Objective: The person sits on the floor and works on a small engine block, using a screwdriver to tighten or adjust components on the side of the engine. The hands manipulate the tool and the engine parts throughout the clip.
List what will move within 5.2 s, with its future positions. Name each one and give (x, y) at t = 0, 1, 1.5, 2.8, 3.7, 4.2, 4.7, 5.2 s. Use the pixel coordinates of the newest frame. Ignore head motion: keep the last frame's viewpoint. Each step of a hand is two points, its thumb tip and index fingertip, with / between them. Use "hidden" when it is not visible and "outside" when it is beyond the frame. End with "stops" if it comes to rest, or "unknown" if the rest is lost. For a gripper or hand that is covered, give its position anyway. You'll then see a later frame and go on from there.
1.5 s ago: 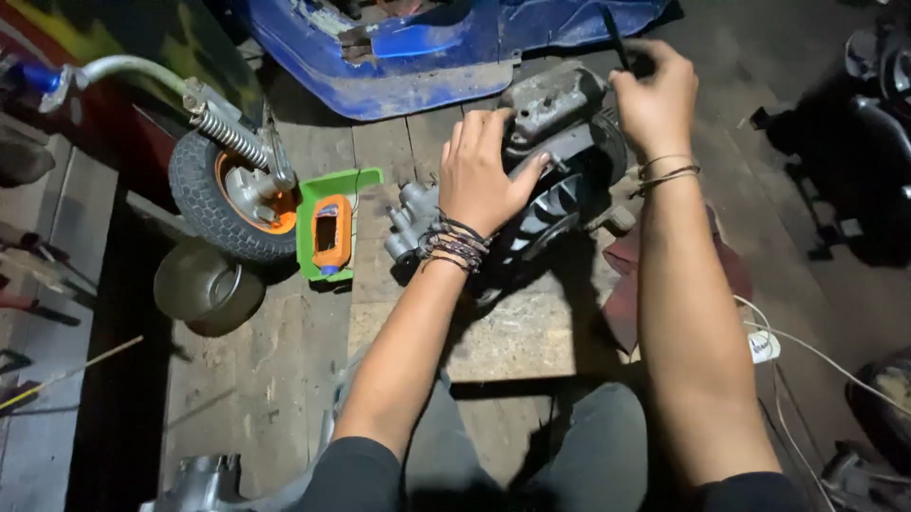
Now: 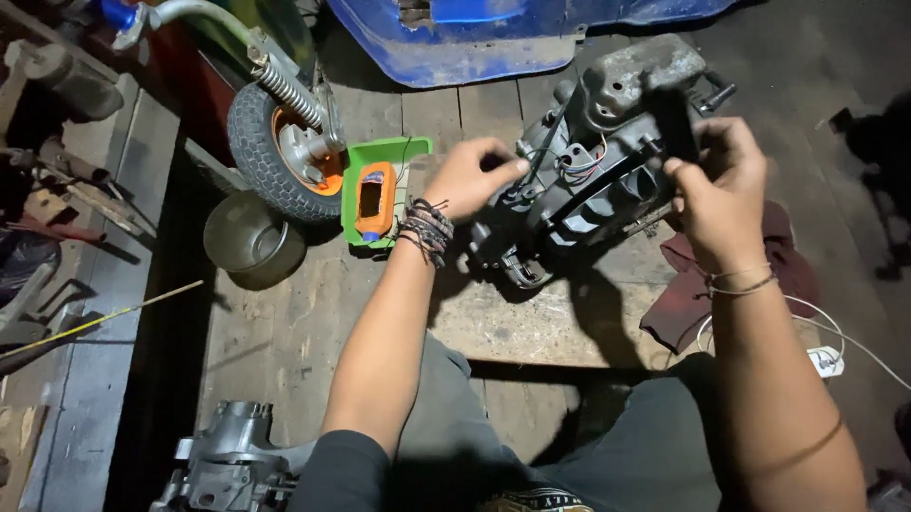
grey metal scooter engine: (591, 171) (587, 167) (583, 162) (579, 164) (577, 163) (582, 151) stops
flat black hand tool: (675, 128) (557, 200) (546, 188) (540, 196) (554, 221) (527, 195) (540, 204) (526, 179)
left hand: (521, 168)/(511, 164) (498, 212)/(494, 202) (506, 206)/(499, 198) (498, 217)/(497, 202) (498, 209)/(495, 195) (503, 200)/(497, 195) (504, 208)/(497, 200) (507, 202)/(500, 192)
right hand: (678, 170)/(689, 137) (565, 238)/(558, 176) (550, 224)/(550, 169) (554, 226)/(549, 172) (584, 253)/(563, 192) (552, 238)/(540, 171) (559, 235)/(553, 179) (535, 210)/(537, 156)

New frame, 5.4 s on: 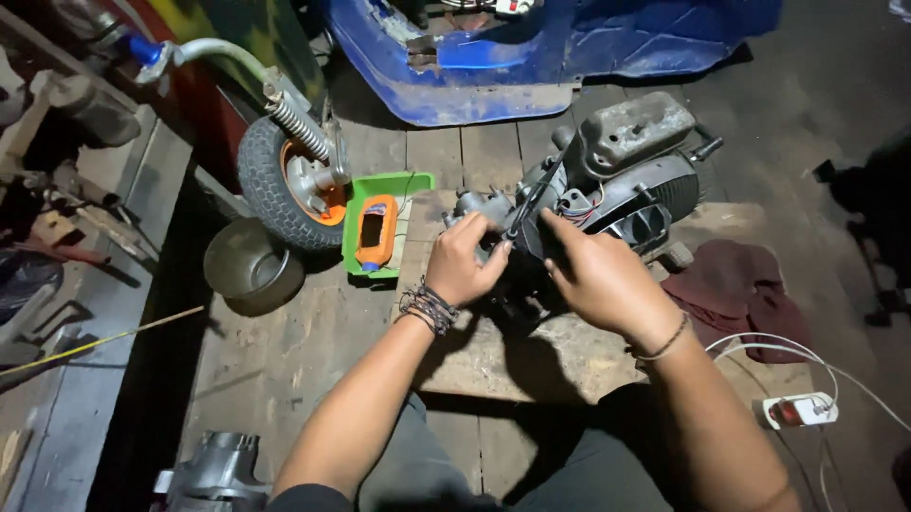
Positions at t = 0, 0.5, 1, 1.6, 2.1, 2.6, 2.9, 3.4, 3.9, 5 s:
right hand: (555, 269)/(549, 218) (539, 260)/(543, 208) (534, 259)/(539, 205) (533, 247)/(543, 201) (548, 263)/(546, 211) (534, 256)/(537, 205) (551, 261)/(549, 212) (550, 274)/(543, 217) (552, 266)/(545, 209) (570, 282)/(556, 226)

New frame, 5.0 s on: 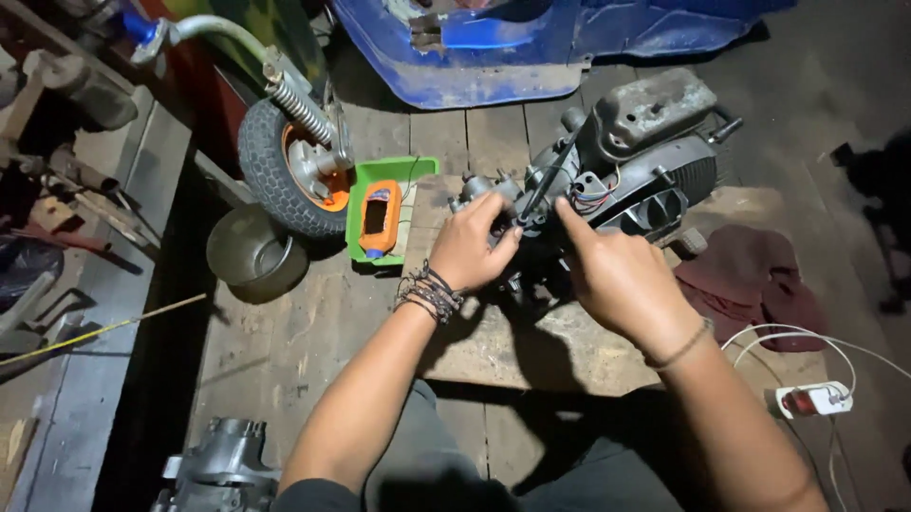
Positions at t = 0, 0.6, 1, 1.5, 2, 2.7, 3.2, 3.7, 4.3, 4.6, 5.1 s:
flat black hand tool: (557, 233) (542, 227) (562, 238) (549, 251) (554, 235) (541, 244) (546, 232) (547, 245) (565, 238) (551, 249) (542, 233)
right hand: (582, 266)/(568, 207) (570, 253)/(558, 197) (589, 271)/(578, 211) (572, 284)/(564, 229) (571, 271)/(572, 210) (564, 285)/(553, 223) (566, 269)/(554, 207) (569, 291)/(559, 225) (578, 273)/(573, 215) (571, 294)/(563, 225) (558, 276)/(553, 210)

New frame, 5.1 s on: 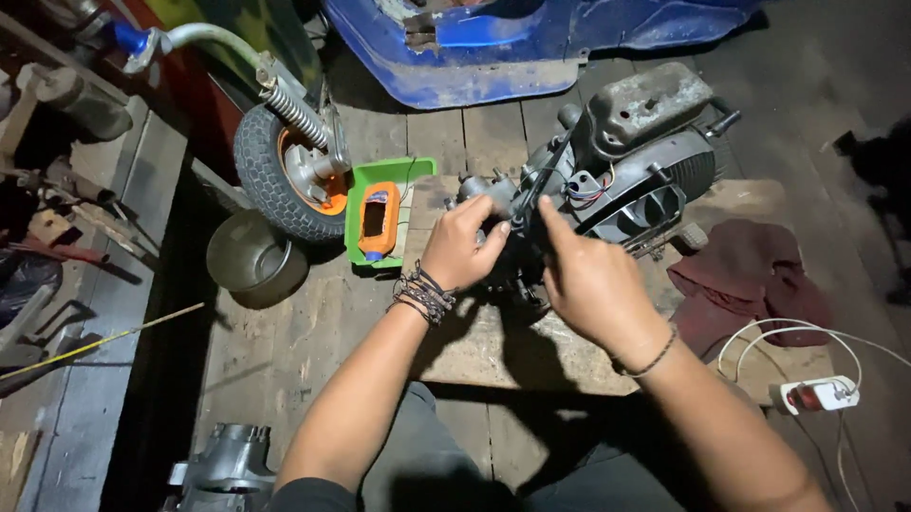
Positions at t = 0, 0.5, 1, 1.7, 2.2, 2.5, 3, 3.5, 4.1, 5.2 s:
flat black hand tool: (537, 230) (545, 224) (574, 211) (562, 218) (567, 217) (553, 224) (532, 226) (541, 272) (544, 245) (551, 233)
left hand: (509, 221)/(492, 232) (507, 221)/(491, 229) (508, 227)/(492, 231) (512, 231)/(506, 214) (510, 231)/(498, 223) stops
right hand: (554, 273)/(547, 207) (566, 262)/(556, 203) (590, 257)/(580, 189) (584, 266)/(573, 193) (593, 259)/(576, 196) (585, 258)/(560, 195) (563, 249)/(544, 197) (580, 299)/(555, 245) (569, 276)/(558, 216) (568, 274)/(564, 210)

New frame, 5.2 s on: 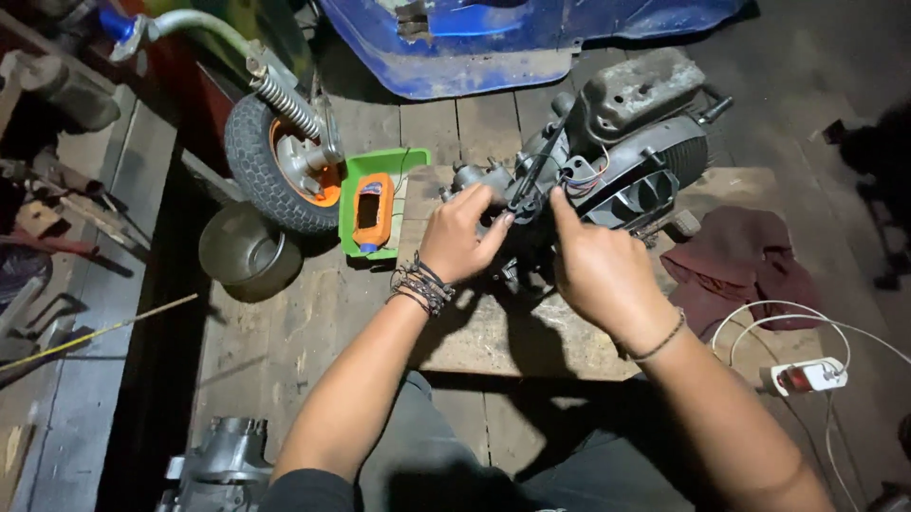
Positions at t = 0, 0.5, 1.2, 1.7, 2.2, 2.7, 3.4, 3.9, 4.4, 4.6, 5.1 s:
flat black hand tool: (548, 220) (542, 210) (535, 220) (543, 209) (533, 202) (552, 212) (518, 251) (538, 249) (532, 248) (526, 259) (526, 255)
right hand: (565, 261)/(561, 198) (564, 247)/(555, 185) (554, 257)/(551, 190) (561, 249)/(562, 181) (538, 243)/(550, 173) (541, 239)/(564, 176) (517, 275)/(530, 219) (532, 277)/(551, 217) (520, 267)/(542, 225) (523, 285)/(539, 235) (517, 274)/(539, 235)

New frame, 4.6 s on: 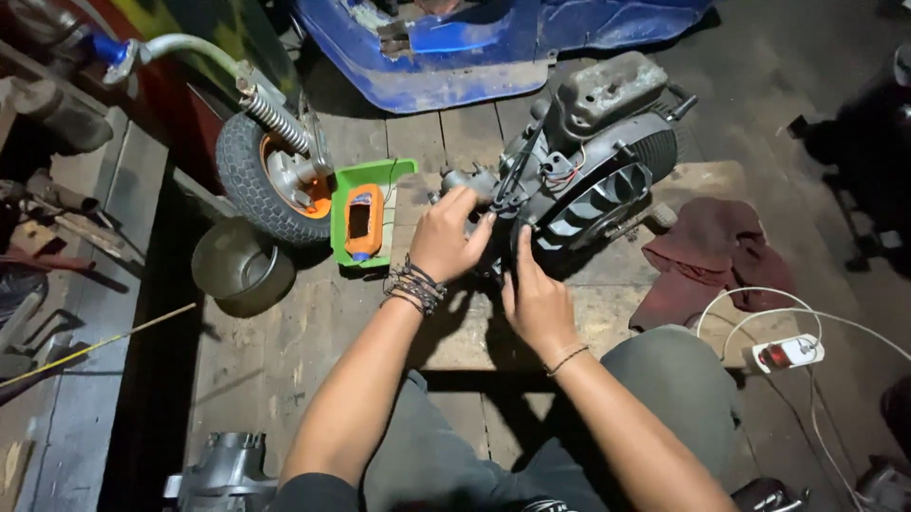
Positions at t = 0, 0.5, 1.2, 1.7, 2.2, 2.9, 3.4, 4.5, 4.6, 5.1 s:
flat black hand tool: (515, 253) (516, 249) (497, 283) (507, 269) (509, 279) (526, 227) (518, 234) (505, 270) (500, 275) (511, 271)
left hand: (493, 217)/(476, 220) (493, 225)/(485, 211) (491, 230)/(483, 198) (488, 232)/(484, 201) (485, 227)/(484, 205) (483, 231)/(480, 205) (483, 228)/(481, 204) (484, 229)/(484, 205) (484, 229)/(480, 206) (483, 232)/(488, 212)
right hand: (514, 278)/(527, 229) (508, 269)/(527, 229) (495, 299)/(505, 263) (506, 289)/(517, 250) (507, 303)/(519, 258) (510, 253)/(542, 207) (503, 256)/(533, 219) (502, 287)/(516, 247) (498, 294)/(508, 250) (504, 291)/(521, 250)

